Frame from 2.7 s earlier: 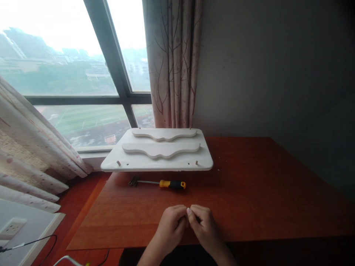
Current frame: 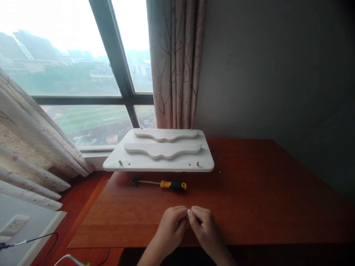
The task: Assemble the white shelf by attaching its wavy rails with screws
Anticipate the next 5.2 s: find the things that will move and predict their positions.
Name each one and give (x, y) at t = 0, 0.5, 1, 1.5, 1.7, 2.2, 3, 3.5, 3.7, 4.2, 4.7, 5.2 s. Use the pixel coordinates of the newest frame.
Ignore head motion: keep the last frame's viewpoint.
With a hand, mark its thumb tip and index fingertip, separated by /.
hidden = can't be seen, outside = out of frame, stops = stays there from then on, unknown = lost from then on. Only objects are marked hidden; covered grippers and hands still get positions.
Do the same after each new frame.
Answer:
yellow and black screwdriver: (164, 184) (164, 184) (164, 184) (164, 184) (164, 184) (164, 184) (164, 184) (164, 184) (164, 184) (164, 184) (171, 189) (199, 209)
bunch of dark screws: (135, 182) (135, 182) (135, 182) (135, 182) (135, 182) (135, 182) (135, 182) (135, 182) (135, 182) (135, 181) (142, 187) (164, 207)
left hand: (186, 218)/(183, 228) (186, 218)/(184, 228) (186, 218)/(183, 228) (186, 218)/(183, 228) (185, 218)/(183, 228) (186, 218)/(183, 228) (186, 218)/(183, 229) (185, 219)/(184, 229) (171, 207)/(174, 216) (134, 184)/(136, 180) (142, 190)/(143, 189) (164, 216)/(167, 215)
right hand: (188, 210)/(193, 227) (188, 210)/(193, 228) (188, 210)/(193, 228) (188, 211)/(193, 228) (188, 210)/(193, 228) (188, 210)/(194, 227) (188, 210)/(194, 227) (188, 210)/(193, 227) (187, 204)/(191, 219) (174, 193)/(168, 183) (187, 194)/(174, 188) (219, 213)/(204, 208)

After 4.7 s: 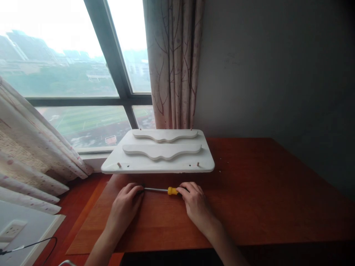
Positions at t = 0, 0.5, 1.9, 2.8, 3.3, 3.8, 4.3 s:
white rectangular shelf board: (161, 149) (161, 149) (162, 149) (178, 160) (186, 167) stops
white wavy rail: (165, 136) (165, 136) (165, 136) (178, 144) (186, 148) stops
white wavy rail: (162, 151) (162, 151) (162, 151) (178, 164) (187, 170) stops
yellow and black screwdriver: (171, 191) (201, 211) stops
bunch of dark screws: (141, 190) (165, 209) (165, 216) stops
left hand: (142, 192)/(143, 191) (164, 219)/(168, 218) (120, 164)/(121, 163) (132, 181)/(134, 180) (143, 194)/(144, 190) (148, 219)/(154, 210) (164, 221)/(166, 213)
right hand: (188, 196)/(175, 190) (221, 214)/(205, 209) (198, 162)/(197, 168) (222, 181)/(219, 182) (239, 188)/(234, 188) (234, 211)/(227, 205) (218, 215)/(209, 206)

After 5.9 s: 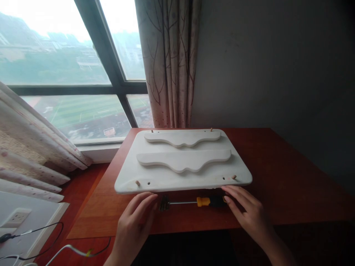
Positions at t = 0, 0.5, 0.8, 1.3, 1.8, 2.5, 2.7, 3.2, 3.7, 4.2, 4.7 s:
white wavy rail: (183, 137) (183, 137) (183, 137) (183, 137) (183, 137) (182, 134) (182, 132) (181, 123) stops
left hand: (152, 206)/(157, 197) (143, 200)/(147, 191) (139, 192)/(143, 184) (140, 183)/(143, 179) (148, 140)/(148, 136) (153, 141)/(154, 133) (151, 136)/(153, 132) (151, 126)/(151, 124) (154, 127)/(153, 125) stops
right hand: (229, 198)/(222, 189) (240, 186)/(234, 180) (240, 182)/(235, 176) (237, 170)/(233, 164) (225, 139)/(223, 135) (215, 135)/(213, 130) (214, 135)/(210, 131) (214, 125)/(212, 122) stops

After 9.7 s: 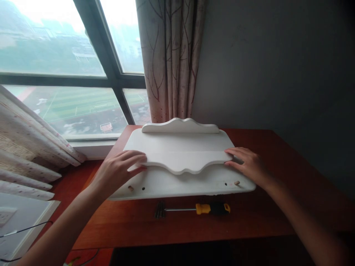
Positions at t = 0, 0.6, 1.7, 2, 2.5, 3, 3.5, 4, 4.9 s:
white wavy rail: (184, 160) (183, 148) (188, 176) (188, 177) (187, 178) (187, 180) (186, 179) (186, 178) (183, 172)
left hand: (144, 166)/(147, 160) (144, 153)/(146, 148) (135, 186)/(135, 177) (132, 190)/(133, 180) (131, 190)/(132, 179) (132, 192)/(134, 182) (133, 191)/(134, 181) (132, 191)/(134, 181) (130, 182)/(132, 173)
right hand: (227, 161)/(223, 152) (226, 151)/(220, 148) (247, 180)/(241, 174) (248, 181)/(241, 175) (246, 181)/(239, 175) (243, 184)/(237, 177) (242, 183)/(234, 177) (241, 183)/(234, 176) (234, 175)/(228, 167)

